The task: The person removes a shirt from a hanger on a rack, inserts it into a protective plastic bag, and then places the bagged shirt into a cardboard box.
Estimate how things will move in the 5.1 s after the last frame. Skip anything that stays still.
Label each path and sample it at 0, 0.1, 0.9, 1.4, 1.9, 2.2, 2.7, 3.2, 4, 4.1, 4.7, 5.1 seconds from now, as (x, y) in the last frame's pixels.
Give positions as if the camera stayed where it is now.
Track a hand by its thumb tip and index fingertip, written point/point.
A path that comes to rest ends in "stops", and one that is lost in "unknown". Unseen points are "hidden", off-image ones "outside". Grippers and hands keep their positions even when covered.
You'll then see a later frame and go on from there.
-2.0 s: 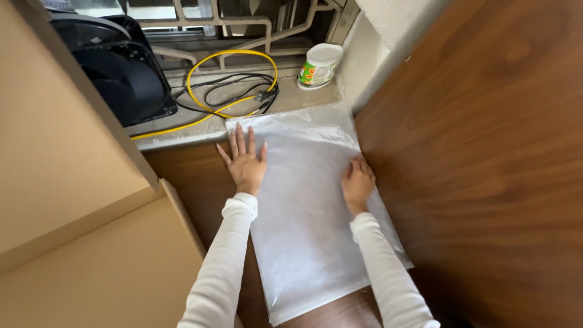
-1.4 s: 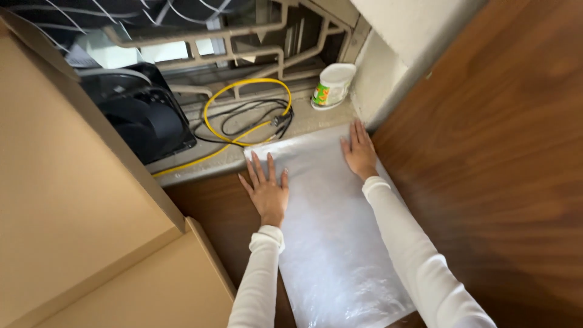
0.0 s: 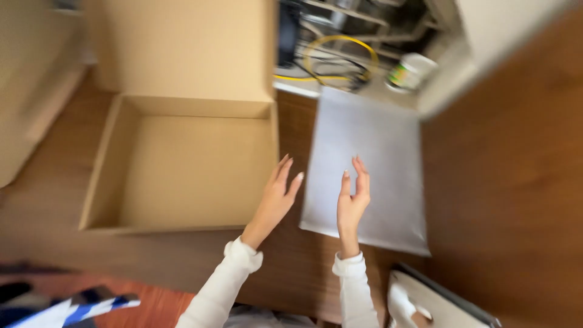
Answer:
plain brown cardboard box: (189, 146) (189, 146) (189, 146) (218, 148) (229, 148) (213, 159) (205, 174) (209, 170) (209, 171) (210, 165) (213, 162) (262, 165)
left hand: (300, 177)/(291, 159) (258, 178)/(250, 163) (101, 93)/(100, 82) (101, 104)/(105, 92) (122, 212)/(114, 207) (85, 210)/(80, 198) (62, 265)/(47, 241) (85, 288)/(88, 256) (84, 287)/(78, 274) (79, 272)/(70, 264) (71, 210)/(88, 214) (95, 215)/(105, 216)
right hand: (348, 173)/(353, 160) (325, 169)/(327, 155) (265, 163)/(271, 151) (257, 161)/(261, 148) (267, 164)/(289, 150) (263, 195)/(292, 174) (272, 246)/(263, 231) (271, 247)/(265, 230) (243, 240)/(268, 208) (230, 241)/(257, 203) (247, 219)/(278, 214) (284, 302)/(312, 275)

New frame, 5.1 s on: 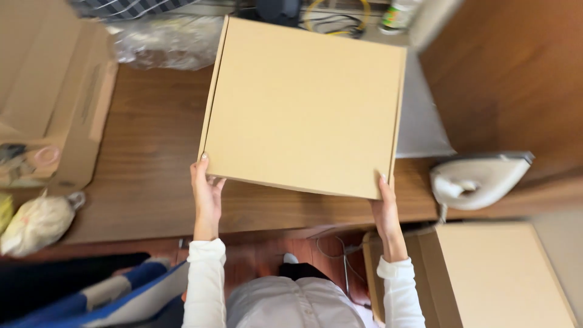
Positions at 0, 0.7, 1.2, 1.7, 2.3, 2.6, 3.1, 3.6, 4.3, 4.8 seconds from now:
plain brown cardboard box: (303, 109) (454, 260) outside outside outside outside outside (576, 285) (554, 280) (554, 280)
left hand: (205, 157)/(206, 163) (325, 228)/(329, 222) outside outside outside outside outside outside outside outside
right hand: (380, 173)/(387, 159) outside outside outside outside outside outside outside outside/(577, 323) outside

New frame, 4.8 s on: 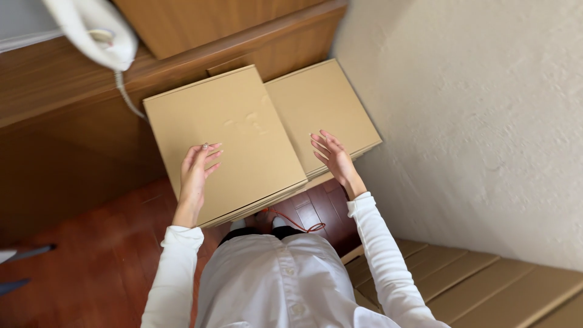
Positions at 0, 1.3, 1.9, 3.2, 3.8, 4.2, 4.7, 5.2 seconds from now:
brown cardboard box with dented lid: (225, 141) (157, 182) (14, 171) outside outside outside outside outside
left hand: (207, 146)/(212, 149) (85, 261)/(97, 256) outside outside outside outside outside outside
right hand: (327, 137)/(321, 131) (204, 158)/(200, 150) (133, 154)/(124, 152) outside outside outside outside outside

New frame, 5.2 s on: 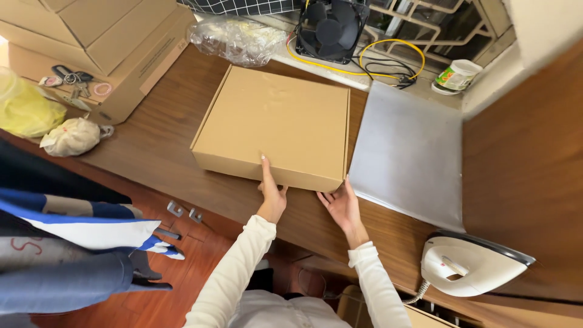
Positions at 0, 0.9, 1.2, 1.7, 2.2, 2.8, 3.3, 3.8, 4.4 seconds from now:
brown cardboard box with dented lid: (276, 126) (273, 133) (276, 133) (275, 124) (275, 103) stops
left hand: (264, 152)/(264, 177) (243, 175)/(252, 168) (220, 123)/(233, 124) (181, 22)/(194, 28) outside/(214, 0) (201, 35)/(215, 38) (225, 116)/(225, 117) (240, 133)/(227, 134) (231, 140)/(222, 133)
right hand: (348, 173)/(334, 173) (347, 188)/(343, 189) (366, 134)/(359, 137) (388, 42)/(375, 55) (367, 17)/(371, 10) (337, 58)/(335, 52) (307, 148)/(307, 142) (302, 158)/(312, 146) (298, 160)/(319, 145)

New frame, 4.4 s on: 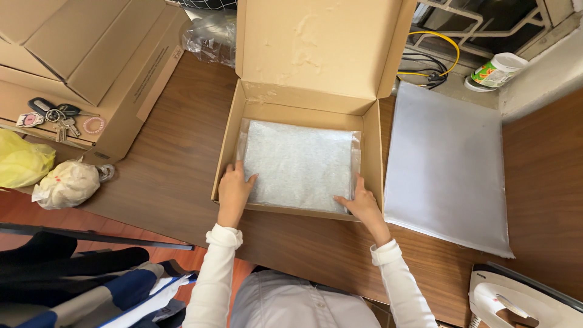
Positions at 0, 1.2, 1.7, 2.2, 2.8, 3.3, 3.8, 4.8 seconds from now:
translucent plastic zipper bag: (299, 167) (298, 165) (297, 152) (302, 154) (306, 161) (303, 170) (297, 177) (283, 175)
left hand: (254, 177)/(242, 168) (256, 164)/(250, 163) (256, 183)/(242, 136) (251, 169)/(238, 147) (225, 144)/(223, 129) (215, 154)/(224, 152) (284, 171)/(282, 157) (393, 194)/(386, 190)
right hand: (334, 199)/(355, 176) (334, 206)/(347, 157) (341, 183)/(357, 175) (350, 175)/(350, 185) (407, 175)/(412, 154) (415, 168)/(402, 161) (391, 190)/(380, 195) (393, 190)/(386, 202)

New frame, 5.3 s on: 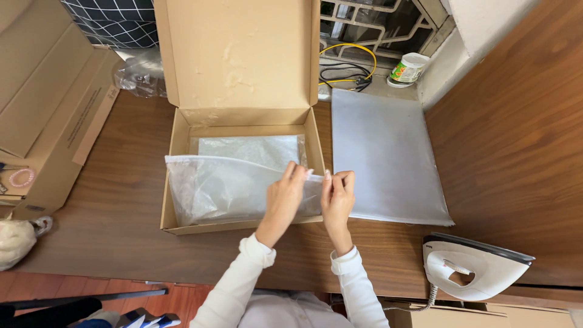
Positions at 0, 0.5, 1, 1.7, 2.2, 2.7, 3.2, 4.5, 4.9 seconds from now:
translucent plastic zipper bag: (239, 190) (246, 191) (241, 190) (252, 195) (233, 194) (237, 197) (239, 198) (249, 202) (252, 204)
left hand: (309, 174)/(303, 178) (252, 169)/(250, 176) (268, 175)/(263, 180) (169, 184)/(167, 187) (303, 193)/(304, 185) (314, 193)/(319, 193) (318, 195)/(324, 194) (325, 205)/(325, 201) (326, 206)/(327, 203)
right hand: (330, 175)/(328, 187) (326, 167)/(323, 181) (310, 170)/(317, 174) (318, 162)/(328, 166) (321, 183)/(324, 182) (328, 196)/(335, 189) (335, 194)/(338, 194) (333, 201)/(335, 203) (336, 202)/(337, 204)

